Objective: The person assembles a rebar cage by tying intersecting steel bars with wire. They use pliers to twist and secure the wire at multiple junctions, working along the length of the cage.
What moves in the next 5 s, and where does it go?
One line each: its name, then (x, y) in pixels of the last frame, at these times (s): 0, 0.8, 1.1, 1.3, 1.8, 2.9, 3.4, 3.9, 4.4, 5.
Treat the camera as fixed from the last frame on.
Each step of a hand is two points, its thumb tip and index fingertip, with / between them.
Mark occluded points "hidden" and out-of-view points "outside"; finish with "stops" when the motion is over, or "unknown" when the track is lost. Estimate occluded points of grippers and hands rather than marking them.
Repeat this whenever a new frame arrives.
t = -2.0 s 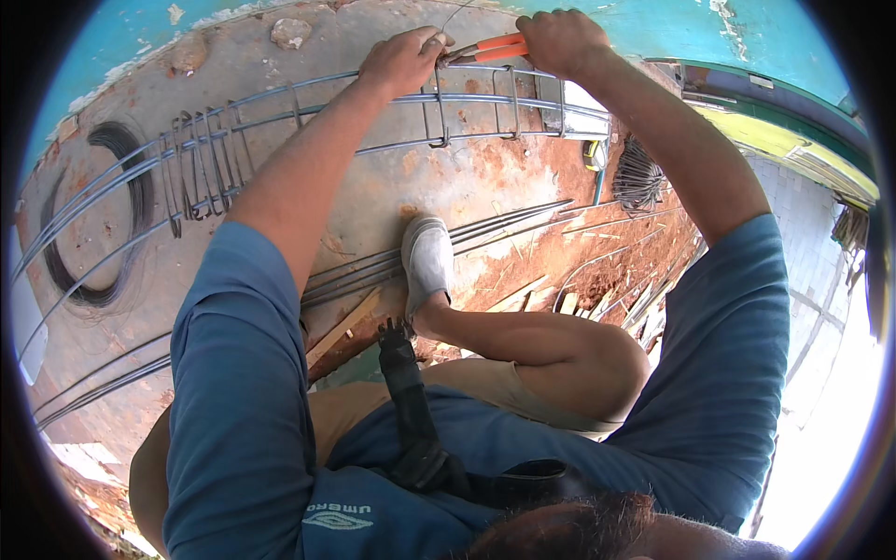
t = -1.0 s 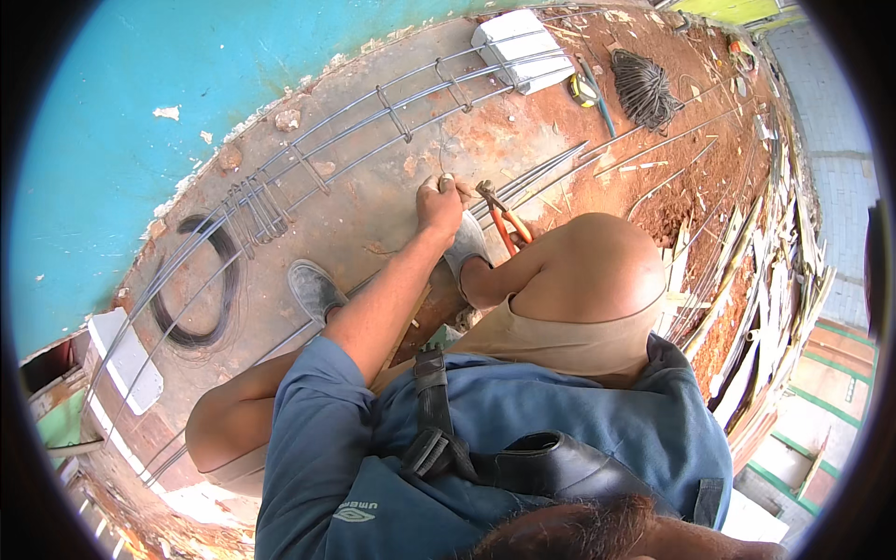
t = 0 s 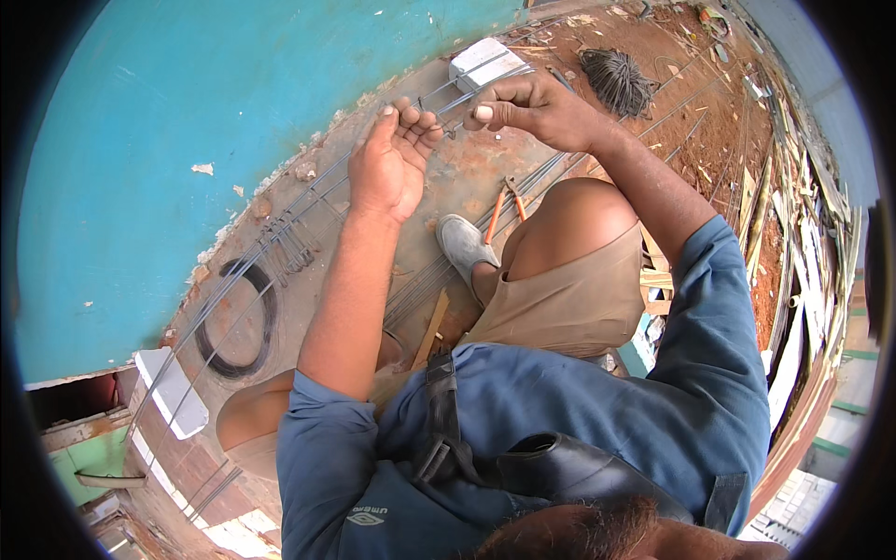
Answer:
thin piece of tie wire: (448, 115) (381, 106) (359, 105) (338, 119) (328, 119) (287, 186) (322, 257) (337, 255) (340, 212) (391, 221)
rectangular steel stirrup: (316, 212) (316, 212) (316, 212) (316, 212) (316, 212) (316, 212) (316, 212) (316, 212) (326, 208) (339, 197)
left hand: (391, 110)/(406, 104) (256, 109)/(266, 86) (362, 138)/(370, 153) (326, 125)/(330, 126) (322, 120)/(324, 113) (214, 153)/(222, 148) (179, 214)/(186, 207) (208, 205)/(213, 203) (296, 168)/(302, 175) (344, 198)/(341, 204)
right hand: (480, 118)/(467, 119) (260, 61)/(267, 63) (332, 63)/(343, 74) (349, 111)/(364, 118) (331, 129)/(344, 137) (339, 187)/(344, 197) (335, 250)/(339, 271) (341, 262)/(356, 265) (340, 211)/(340, 224) (393, 224)/(388, 228)

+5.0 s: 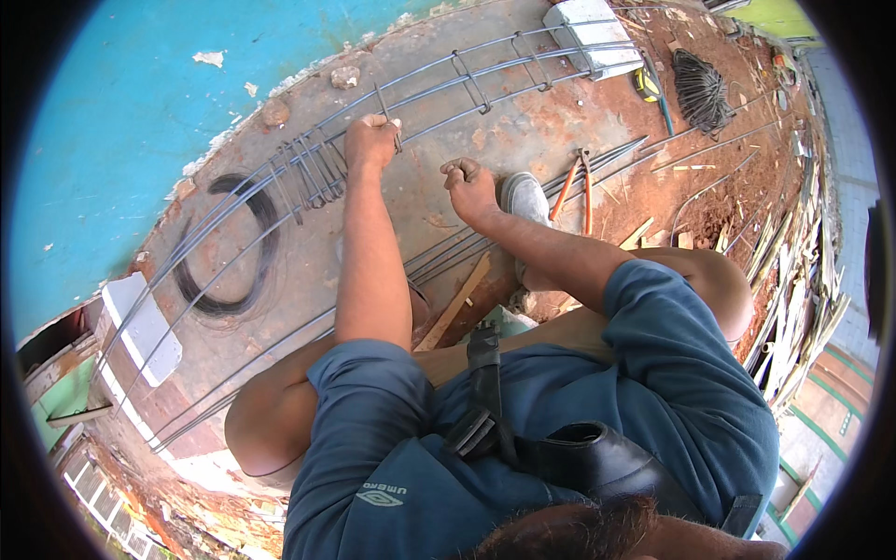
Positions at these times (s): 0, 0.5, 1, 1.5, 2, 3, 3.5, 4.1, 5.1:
long steel rebar cage: (409, 106) (409, 106) (409, 106) (398, 110) (376, 124) (381, 127) (394, 112) stops
thin piece of tie wire: (451, 162) (466, 141) (449, 122) (450, 161) hidden hidden (455, 136) (452, 190) (424, 164)
left hand: (399, 121)/(390, 126) (392, 111)/(387, 127) (285, 127)/(283, 140) (222, 192)/(228, 205) (232, 195)/(236, 201) (229, 218)/(238, 205) (349, 123)/(331, 127) (416, 140)/(406, 140) (417, 139)/(397, 136)
right hand: (453, 168)/(444, 169) (450, 160)/(452, 168) (439, 120)/(441, 118) (420, 96)/(432, 110) (439, 83)/(433, 95) (441, 86)/(438, 97) (451, 144)/(450, 146) (458, 193)/(456, 192) (424, 169)/(422, 177)

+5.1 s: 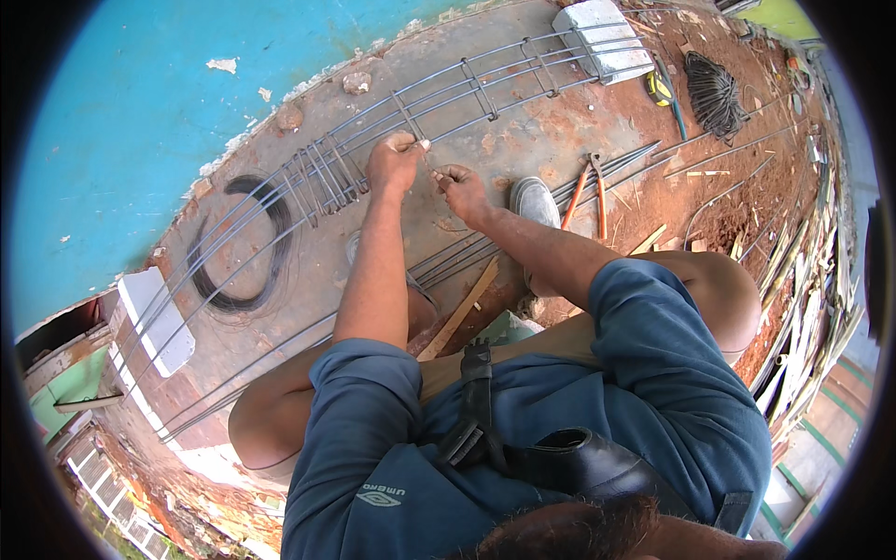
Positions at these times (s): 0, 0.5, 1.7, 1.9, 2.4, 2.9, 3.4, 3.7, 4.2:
thin piece of tie wire: (433, 169) (431, 167) (435, 139) (431, 141) (426, 149) (437, 146) (437, 144) (435, 147) (434, 154)
right hand: (433, 175)/(431, 182) (436, 176)/(434, 180) (443, 143)/(444, 141) (437, 137)/(443, 132) (434, 142)/(435, 132) (449, 165)/(451, 138) (443, 173)/(445, 145) (445, 163)/(446, 152) (442, 161)/(443, 166)

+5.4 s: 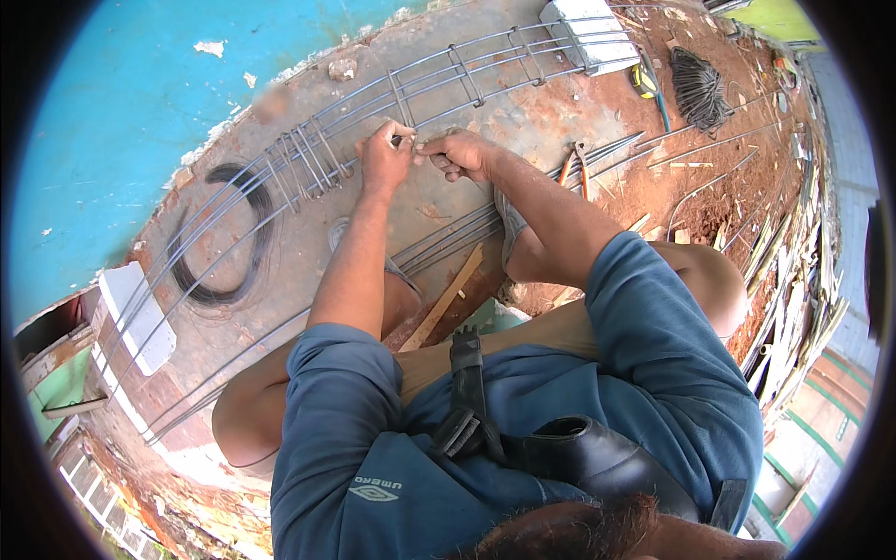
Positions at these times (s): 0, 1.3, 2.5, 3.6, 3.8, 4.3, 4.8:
orange-handled pliers: (577, 172) (526, 150) (453, 125) (456, 126) (456, 149) (448, 161) (448, 171)
thin piece of tie wire: (417, 146) (465, 149) (459, 140) (444, 146) (425, 137) (424, 139) (424, 150)
left hand: (412, 138)/(408, 136) (391, 112)/(407, 120) (395, 110)/(412, 119) (398, 111)/(411, 116) (397, 112)/(411, 117) (397, 110)/(413, 115) (400, 109)/(418, 117)
right hand: (417, 147)/(422, 167) (532, 163)/(529, 163) (498, 131)/(463, 109) (481, 140)/(493, 123) (471, 178)/(491, 168) (465, 181)/(477, 162) (460, 181)/(460, 181)

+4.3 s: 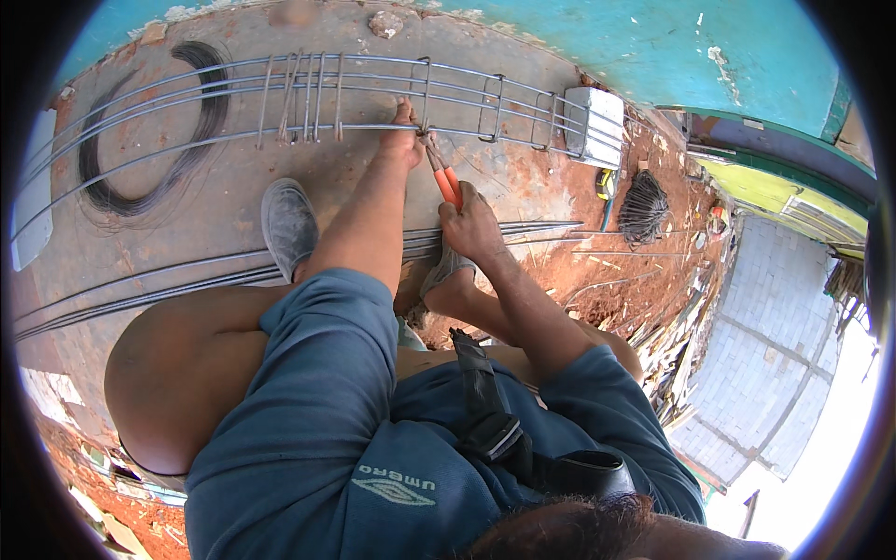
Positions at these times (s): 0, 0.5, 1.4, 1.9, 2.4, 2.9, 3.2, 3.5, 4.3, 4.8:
thin piece of tie wire: (424, 144) (422, 156) (444, 139) (455, 158) (430, 140) (432, 140) (427, 138) (431, 139) (468, 170) (477, 170)
left hand: (403, 96)/(414, 109) (407, 96)/(417, 114) (411, 94)/(419, 113) (410, 95)/(420, 113) (409, 95)/(422, 114) (411, 96)/(425, 114) (407, 96)/(423, 112) (409, 95)/(422, 110) (404, 112)/(430, 136) (403, 116)/(441, 123)
right hand: (444, 205)/(458, 192) (443, 205)/(436, 201) (438, 199)/(449, 201) (423, 186)/(431, 198) (439, 211)/(439, 197) (458, 197)/(461, 162) (437, 195)/(447, 194) (432, 202)/(430, 200) (425, 198)/(431, 221) (418, 196)/(429, 222)

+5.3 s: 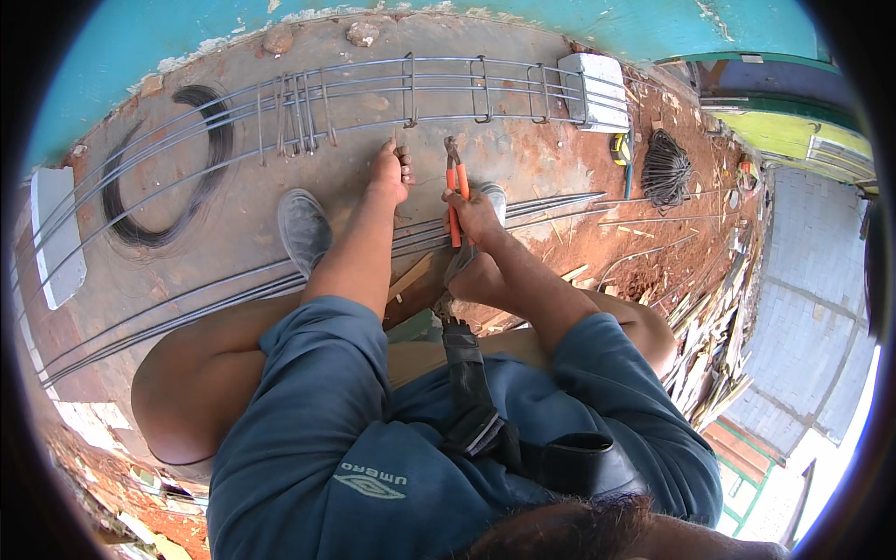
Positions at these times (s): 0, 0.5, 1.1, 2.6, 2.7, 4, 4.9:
orange-handled pliers: (456, 188) (478, 156) stops
thin piece of tie wire: (399, 151) (450, 148) (426, 62) (404, 76) stops
left hand: (393, 138)/(406, 150) (453, 97)/(445, 115) (417, 13)/(384, 6) (408, 54)/(388, 65) (407, 55)/(388, 65) (405, 62)/(395, 68) (403, 58)/(395, 66)
right hand: (447, 192)/(447, 203) (457, 155)/(444, 167) (450, 118)/(442, 126) (410, 93)/(413, 101) (409, 93)/(413, 101) (414, 79)/(412, 80) (410, 86)/(413, 91)

